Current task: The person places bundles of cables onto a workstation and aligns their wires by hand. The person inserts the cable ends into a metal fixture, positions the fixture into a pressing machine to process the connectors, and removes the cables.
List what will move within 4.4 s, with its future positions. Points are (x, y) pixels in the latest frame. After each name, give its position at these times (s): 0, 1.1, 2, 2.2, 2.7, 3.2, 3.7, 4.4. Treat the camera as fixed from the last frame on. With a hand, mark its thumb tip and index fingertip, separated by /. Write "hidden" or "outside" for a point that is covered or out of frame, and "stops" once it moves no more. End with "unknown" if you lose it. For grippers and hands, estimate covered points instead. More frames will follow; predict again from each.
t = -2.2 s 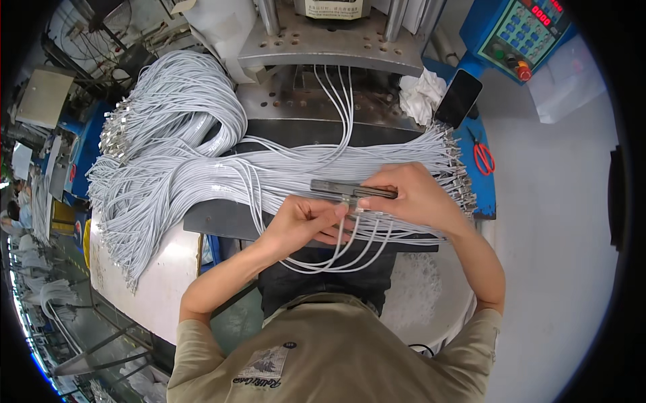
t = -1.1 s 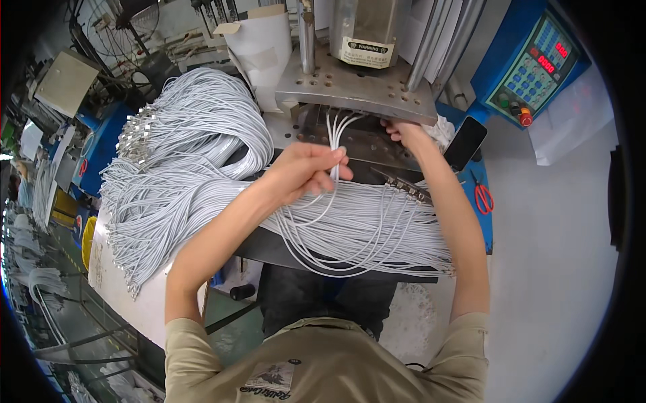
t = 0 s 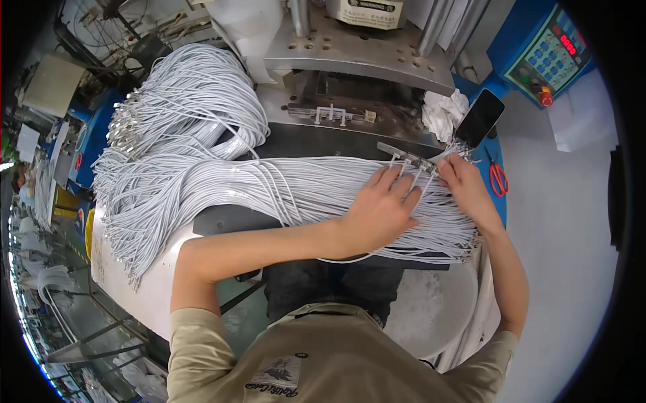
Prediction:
small bunch of white cables: (358, 247) (356, 163) stops
left hand: (416, 224)/(417, 197) (386, 269)/(391, 249) (271, 246)/(277, 254) (272, 249)/(277, 257) (258, 140)/(240, 114) (257, 123)/(236, 102) (250, 127)/(232, 107) (259, 189)/(252, 149)
right hand: (438, 163)/(442, 173) (389, 104)/(374, 73) (409, 266)/(406, 226) (404, 267)/(405, 225) (267, 105)/(270, 117) (244, 84)/(263, 90) (253, 93)/(265, 91) (345, 236)/(374, 180)

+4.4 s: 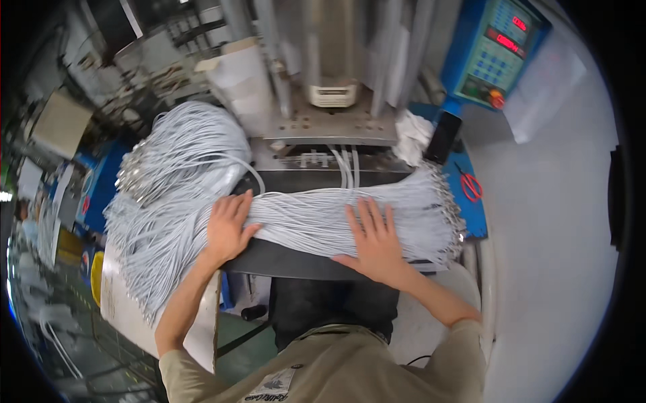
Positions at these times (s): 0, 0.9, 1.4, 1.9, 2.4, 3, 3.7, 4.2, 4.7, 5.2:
small bunch of white cables: (350, 181) (331, 199) (347, 189) stops
small bunch of white cables: hidden hidden hidden (288, 194) (281, 194) (296, 206) (321, 207) (319, 211) (280, 209) (329, 241)
white plastic molding runner: (315, 159) (315, 159) (310, 176) hidden hidden hidden hidden hidden hidden hidden
left hand: (260, 225)/(251, 193) (354, 293)/(369, 269) (274, 201)/(278, 196) (278, 201)/(280, 193) (274, 199)/(274, 191) (266, 215)/(267, 203) (298, 218)/(307, 212) (276, 215)/(275, 205) (240, 205)/(235, 194) (297, 254)/(301, 232)
right hand: (337, 258)/(354, 207) (344, 171)/(330, 166) (321, 171)/(323, 167) (304, 208)/(298, 190) (294, 199)/(292, 191) (342, 208)/(342, 203) (354, 212)/(351, 206) (397, 204)/(396, 197) (331, 220)/(328, 209) (431, 196)/(432, 184)

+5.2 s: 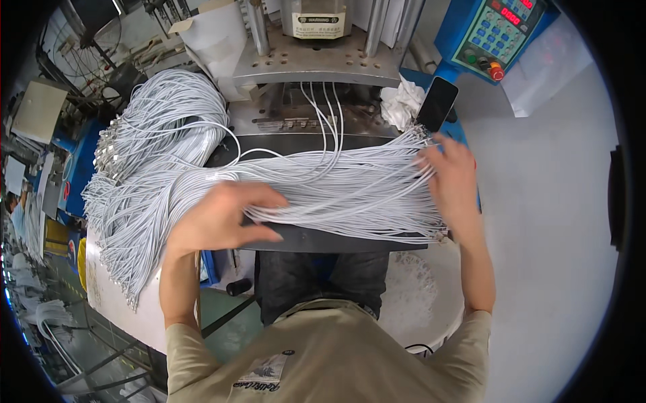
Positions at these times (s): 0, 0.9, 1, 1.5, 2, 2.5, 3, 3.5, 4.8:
metal fixture bar: (293, 124) (293, 124) (293, 124) (365, 156) (335, 181) (324, 186) (325, 181) (326, 190) (337, 207)
small bunch of white cables: (313, 210) (279, 269) (281, 271) (284, 272) (283, 278) (285, 277) (285, 278) (290, 285) (299, 279)
left hand: (277, 225)/(281, 200) (326, 207)/(334, 212) (328, 207)/(334, 212) (330, 218)/(331, 223) (333, 232)/(333, 232) (325, 223)/(327, 227) (325, 220)/(331, 224) (324, 233)/(335, 238) (330, 225)/(338, 228)
right hand: (425, 163)/(427, 150) (341, 122)/(339, 114) (336, 121)/(336, 112) (362, 170)/(361, 177) (338, 186)/(344, 200) (336, 183)/(333, 201) (334, 189)/(334, 196) (332, 220)/(344, 204) (350, 224)/(357, 209)

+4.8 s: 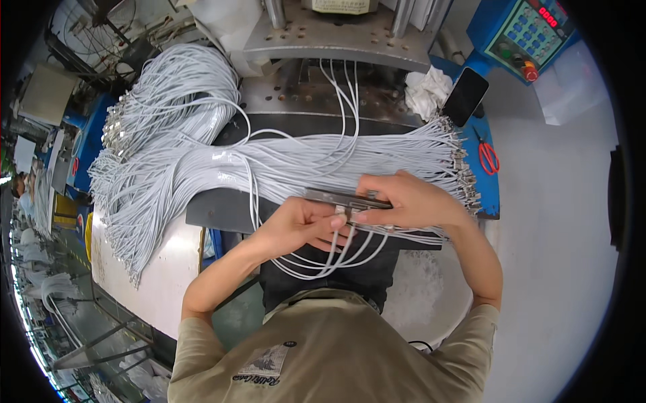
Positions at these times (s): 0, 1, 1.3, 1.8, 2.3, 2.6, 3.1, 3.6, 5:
metal fixture bar: hidden hidden (320, 79) (299, 103) stops
metal fixture bar: (348, 200) (386, 132) (386, 132) (378, 125) (393, 124) hidden hidden hidden hidden
large looped bundle of white cables: (180, 93) (180, 93) (180, 93) (180, 93) (180, 93) (180, 93) (180, 93) (180, 93) (158, 95)
small bunch of white cables: (348, 141) (330, 127) (290, 148) (202, 104) (214, 106) (214, 106) (214, 106) (214, 106) hidden
small bunch of white cables: (303, 272) (313, 233) (313, 233) (313, 233) (338, 220) (338, 172) (341, 160) stops
left hand: (340, 218)/(348, 221) (340, 108)/(343, 119) (300, 133)/(301, 148) (148, 94)/(145, 110) (382, 196)/(379, 174) (361, 116)/(349, 109) (349, 181)/(346, 141) (258, 242)/(266, 250) (239, 121)/(229, 99)
right hand: (361, 220)/(370, 202) (380, 41)/(377, 36) (331, 70)/(351, 50) (373, 121)/(387, 111) (416, 121)/(423, 136) (377, 53)/(379, 42) (384, 155)/(370, 120) (412, 240)/(384, 220) (190, 66)/(194, 49)

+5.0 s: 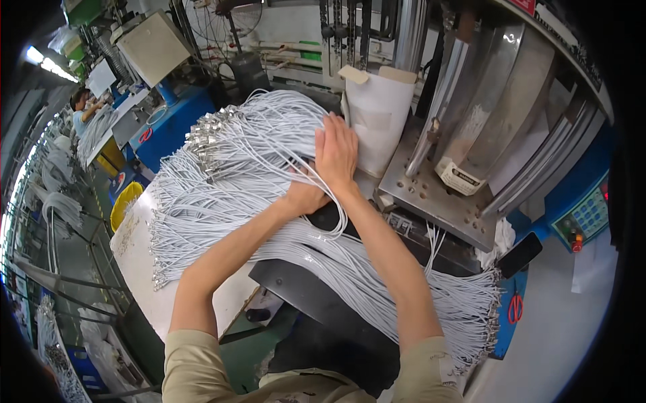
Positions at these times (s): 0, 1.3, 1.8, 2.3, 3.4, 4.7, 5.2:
metal fixture bar: (402, 225) (402, 225) (402, 225) (402, 225) (402, 225) (402, 225) (451, 289)
small bunch of white cables: hidden hidden hidden (370, 240) (362, 223) (301, 332) (318, 333)
left hand: (331, 200)/(331, 176) (355, 297)/(364, 241) (358, 248)/(362, 236) (357, 243)/(358, 233) (309, 208)/(309, 199) (386, 315)/(385, 314) (389, 313)/(387, 313)
right hand: (318, 133)/(327, 116) (379, 332)/(414, 289) (398, 226)/(405, 219) (424, 307)/(426, 280) (422, 282)/(426, 279) (426, 239)/(427, 229) (436, 310)/(441, 297)

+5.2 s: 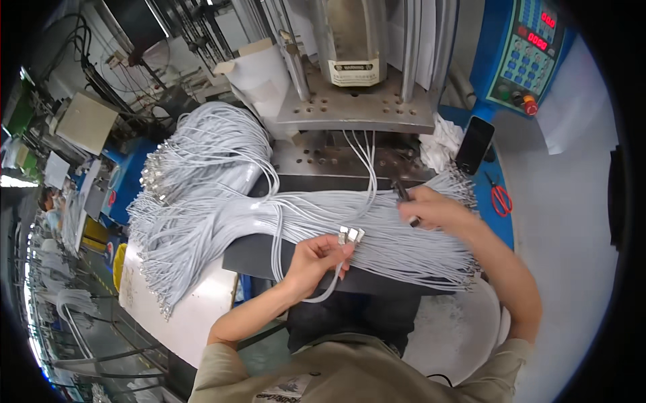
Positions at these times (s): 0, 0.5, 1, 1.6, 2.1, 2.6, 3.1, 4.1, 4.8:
metal fixture bar: (405, 201) (366, 222) (352, 230) (360, 232) (357, 238) (410, 184) (408, 190) (399, 181) hidden
small bunch of white cables: (369, 191) (369, 191) (369, 191) (369, 191) (369, 191) (368, 178) (357, 190) (239, 160) (254, 162)
small bunch of white cables: (306, 298) (306, 300) (318, 304) (323, 310) (327, 307) (347, 271) (345, 273) (345, 273) (338, 239)
left hand: (349, 249)/(349, 251) (360, 260)/(358, 261) (356, 263)/(353, 263) (342, 243)/(356, 254) (346, 253)/(361, 261) (369, 165)/(371, 166) (359, 170)/(363, 178) (188, 151)/(182, 165) (373, 184)/(361, 180)
right hand: (405, 230)/(406, 216) (359, 223)/(368, 237) (356, 237)/(360, 244) (357, 254)/(365, 241) (366, 258)/(369, 242) (409, 183)/(421, 182) (375, 105)/(379, 95) (395, 177)/(412, 172) (386, 111)/(385, 116)

